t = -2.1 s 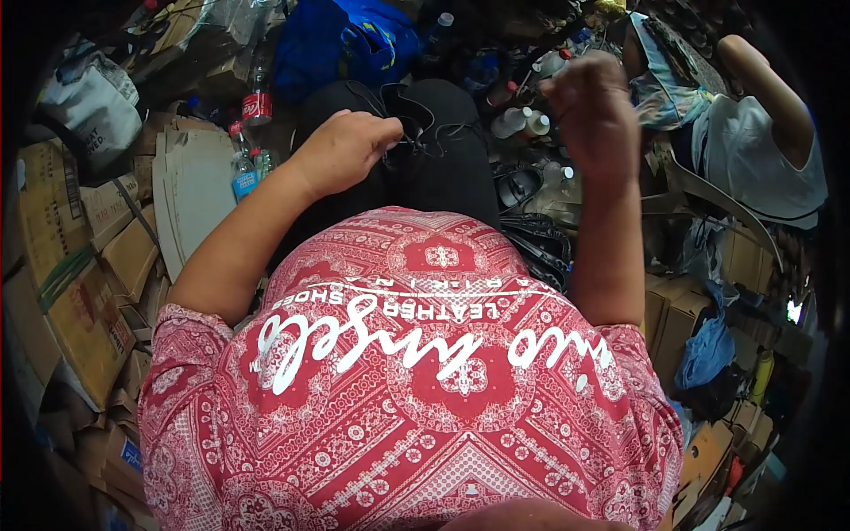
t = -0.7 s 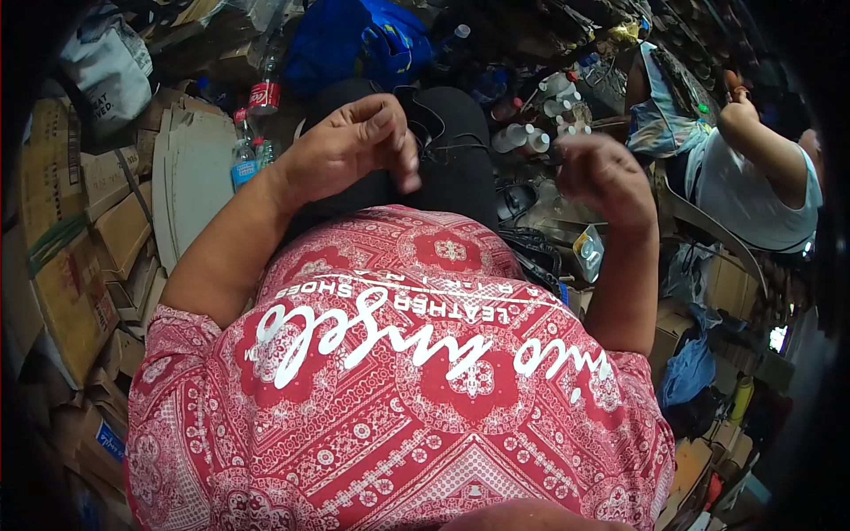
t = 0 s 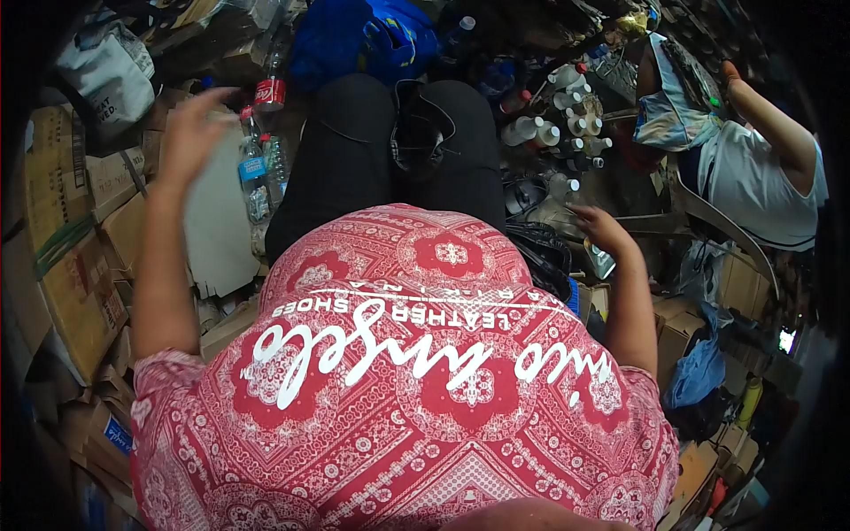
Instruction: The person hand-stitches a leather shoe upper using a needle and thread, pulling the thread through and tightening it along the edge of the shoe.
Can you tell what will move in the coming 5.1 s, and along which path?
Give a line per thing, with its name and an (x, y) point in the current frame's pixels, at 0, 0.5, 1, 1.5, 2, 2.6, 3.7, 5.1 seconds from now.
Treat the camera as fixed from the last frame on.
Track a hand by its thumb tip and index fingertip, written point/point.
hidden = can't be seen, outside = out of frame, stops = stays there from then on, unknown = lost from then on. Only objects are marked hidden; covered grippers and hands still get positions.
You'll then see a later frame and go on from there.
black leather shoe upper: (418, 129) (423, 148) (421, 149) (422, 151) (418, 152) (425, 154) (421, 138) (436, 112)
steel sewing needle: hidden (468, 132) (452, 144) (450, 146) (445, 150) (446, 134) hidden hidden
dark stitching thread: (432, 149) (446, 124) (444, 122) (448, 123) (448, 123) (447, 135) (463, 144) (450, 125)
left hand: (226, 117)/(229, 89) (428, 143)/(432, 129) (430, 147)/(436, 142) (433, 146)/(438, 141) (426, 147)/(439, 141) (427, 148)/(442, 138) (357, 38)/(360, 79) (405, 162)/(408, 139)
right hand: (577, 224)/(568, 208) (481, 149)/(469, 135) (471, 149)/(463, 142) (470, 151)/(463, 143) (456, 167)/(450, 154) (466, 161)/(451, 157) (483, 157)/(487, 155) (460, 145)/(470, 146)

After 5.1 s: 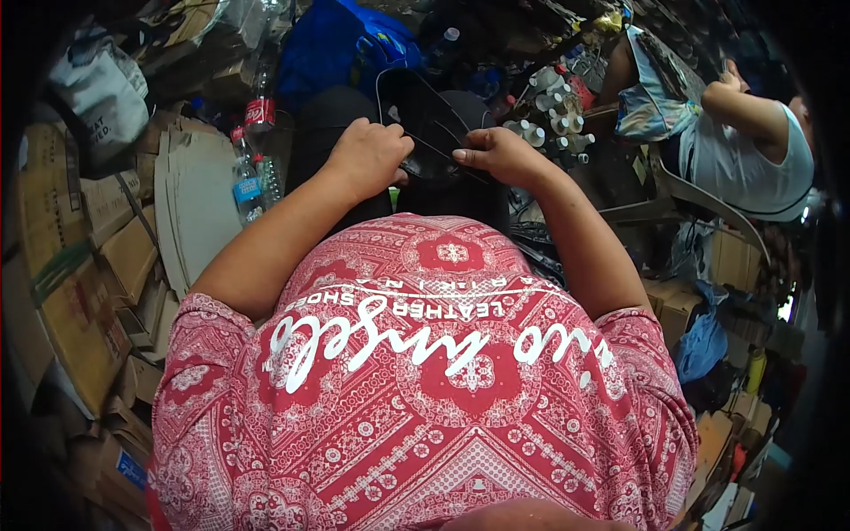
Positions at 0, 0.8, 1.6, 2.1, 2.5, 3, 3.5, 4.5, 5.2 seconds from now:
black leather shoe upper: (425, 126) (438, 142) (427, 163) (426, 167) (427, 163) (427, 164) (427, 162) (420, 147) (422, 146)
steel sewing needle: hidden hidden (558, 135) (458, 173) (462, 167) (458, 166) (462, 166) (451, 168) (451, 166)
dark stitching thread: (440, 138) (465, 146) (464, 144) (467, 151) (470, 146) (469, 146) (467, 146) (455, 145) (456, 145)
left hand: (399, 178)/(400, 155) (429, 181)/(421, 171) (448, 164)/(441, 147) (442, 167)/(451, 164) (444, 159)/(455, 157) (447, 158)/(456, 158) (442, 161)/(457, 157) (399, 167)/(412, 159) (409, 161)/(422, 153)
right hand: (451, 158)/(460, 157) (480, 193)/(498, 197) (573, 154)/(577, 176) (483, 185)/(472, 176) (488, 180)/(477, 173) (476, 184)/(470, 169) (480, 177)/(466, 168) (470, 192)/(456, 173) (477, 178)/(458, 165)

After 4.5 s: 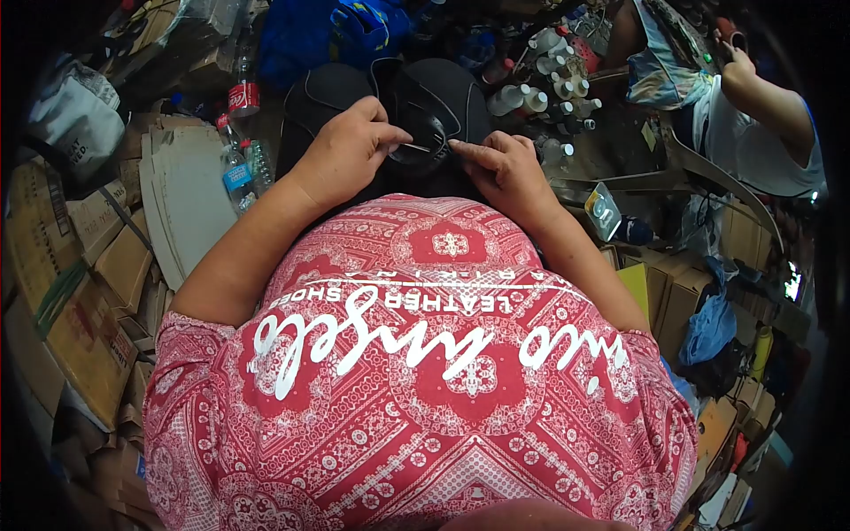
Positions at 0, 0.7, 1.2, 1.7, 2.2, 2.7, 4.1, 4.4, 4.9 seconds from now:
steel sewing needle: (449, 143) (448, 140) (450, 140) (449, 144) (450, 143) (450, 142) (440, 143) (413, 138) hidden
steel sewing needle: (416, 146) (430, 139) (427, 136) (409, 136) (432, 139) (436, 140) (448, 139) (472, 132) (478, 138)
left hand: (390, 145)/(404, 137) (401, 138)/(415, 129) (400, 135)/(413, 128) (385, 144)/(394, 133) (402, 137)/(419, 131) (411, 139)/(423, 134) (426, 146)/(429, 134) (396, 142)/(389, 135) (420, 143)/(423, 135)
right hand: (470, 168)/(454, 148) (478, 152)/(456, 140) (481, 152)/(458, 141) (475, 167)/(455, 149) (479, 153)/(458, 141) (478, 156)/(456, 142) (451, 145)/(454, 139) (486, 139)/(489, 134) (507, 160)/(514, 157)

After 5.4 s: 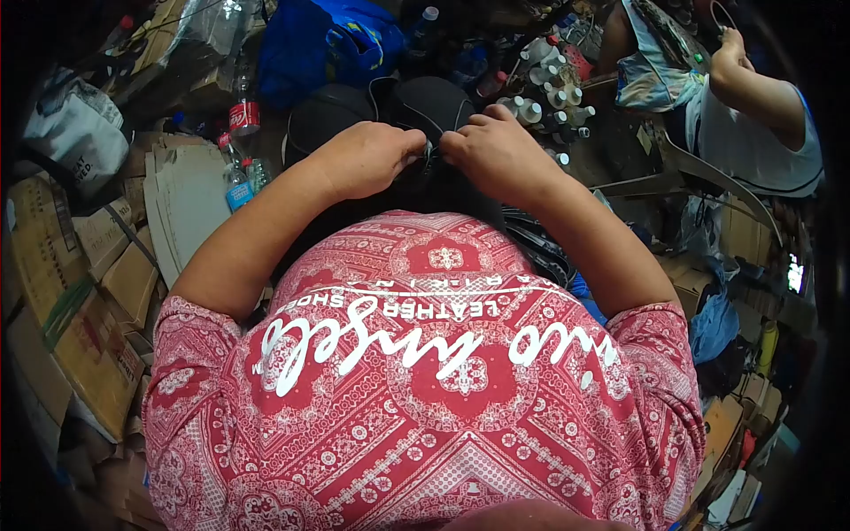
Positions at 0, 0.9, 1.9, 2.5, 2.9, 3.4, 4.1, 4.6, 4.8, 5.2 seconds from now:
black leather shoe upper: (414, 130) (402, 144) (414, 160) (411, 161) (411, 161) (411, 166) (409, 165) (401, 138) stops
steel sewing needle: hidden hidden (458, 133) (440, 156) (438, 160) (435, 163) (432, 163) hidden hidden hidden
dark stitching thread: (433, 130) (432, 157) (443, 137) (435, 136) (437, 137) (444, 140) (434, 141) (440, 156) stops
left hand: (409, 157)/(410, 152) (219, 55)/(264, 76) (424, 147)/(438, 129) (423, 156)/(424, 149) (424, 158)/(429, 154) (419, 165)/(434, 160) (417, 154)/(421, 135) (294, 171)/(277, 174) (307, 101)/(292, 130) (292, 56)/(279, 102)
right hand: (458, 158)/(452, 155) (527, 75)/(499, 84) (476, 145)/(465, 132) (461, 158)/(450, 149) (451, 165)/(444, 157) (460, 177)/(446, 168) (442, 169)/(441, 159) (692, 159)/(680, 117) (627, 167)/(600, 140) (526, 198)/(540, 205)

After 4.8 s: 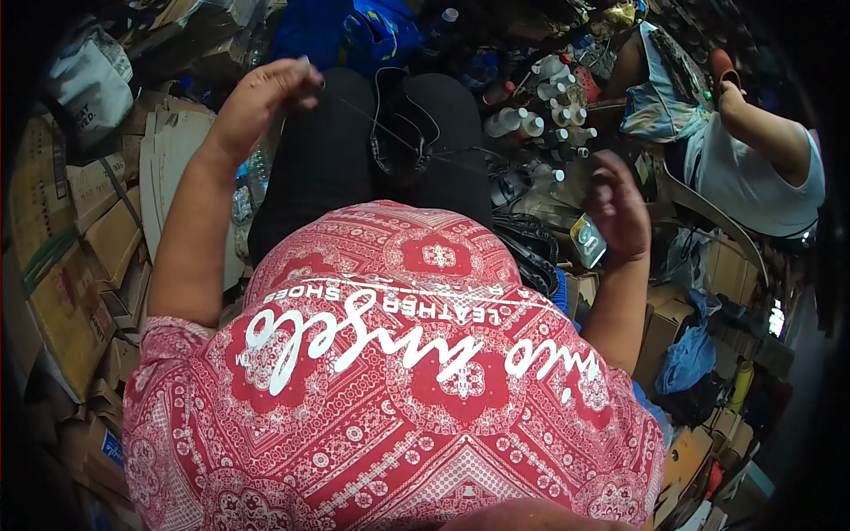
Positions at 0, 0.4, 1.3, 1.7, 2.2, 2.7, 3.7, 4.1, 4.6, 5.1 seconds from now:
black leather shoe upper: (401, 129) (401, 129) (401, 129) (417, 114) (446, 97) (449, 106) (458, 81) (419, 79) stops
dark stitching thread: (440, 155) (443, 155) (411, 123) (435, 118) (466, 113) (465, 116) (466, 114) (429, 107) (429, 106) (422, 105)
left hand: (317, 78)/(297, 105) (310, 31)/(290, 73) (199, 72)/(214, 80) (375, 151)/(394, 115) (397, 131)/(396, 106) (413, 138)/(421, 111) (416, 114)/(419, 70) (141, 122)/(145, 120) (346, 154)/(351, 126) (407, 86)/(378, 90)
right hand: (623, 186)/(599, 157) (518, 206)/(531, 215) (593, 189)/(598, 185) (443, 132)/(442, 101) (466, 148)/(473, 152) (472, 135)/(476, 138) (485, 124)/(492, 128) (453, 112)/(456, 120) (449, 118)/(454, 118) (439, 122)/(448, 124)

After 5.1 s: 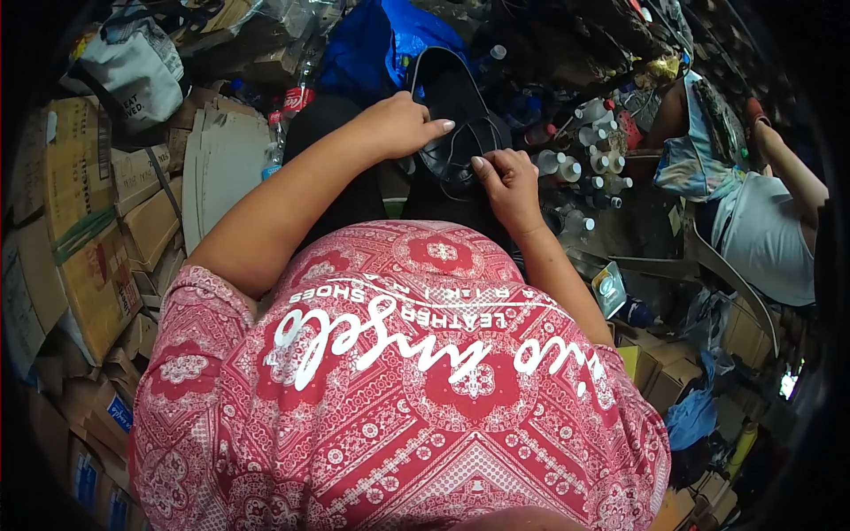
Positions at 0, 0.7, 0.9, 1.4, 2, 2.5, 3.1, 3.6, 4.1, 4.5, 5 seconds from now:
black leather shoe upper: (456, 117) (470, 102) (471, 104) (466, 102) (469, 107) (459, 116) (459, 132) (454, 177) (461, 168) stops
dark stitching thread: (460, 145) (471, 143) (469, 145) (467, 134) (475, 138) (475, 133) (475, 162) (475, 188) (466, 185) stops
left hand: (447, 125)/(421, 125) (460, 90)/(444, 88) (475, 97)/(439, 93) (438, 122)/(426, 116) (427, 133)/(445, 130) (425, 158)/(422, 155) (428, 175)/(427, 171) (482, 175)/(472, 161) (477, 165)/(480, 164) (469, 164)/(480, 165) (468, 168)/(476, 169)
right hand: (474, 163)/(482, 166) (488, 136)/(486, 146) (486, 139)/(486, 148) (486, 138)/(492, 150) (492, 144)/(498, 157) (485, 164)/(494, 163) (471, 176)/(484, 168) (495, 200)/(504, 196) (513, 191)/(508, 181) (505, 189)/(498, 180) (495, 190)/(492, 178)

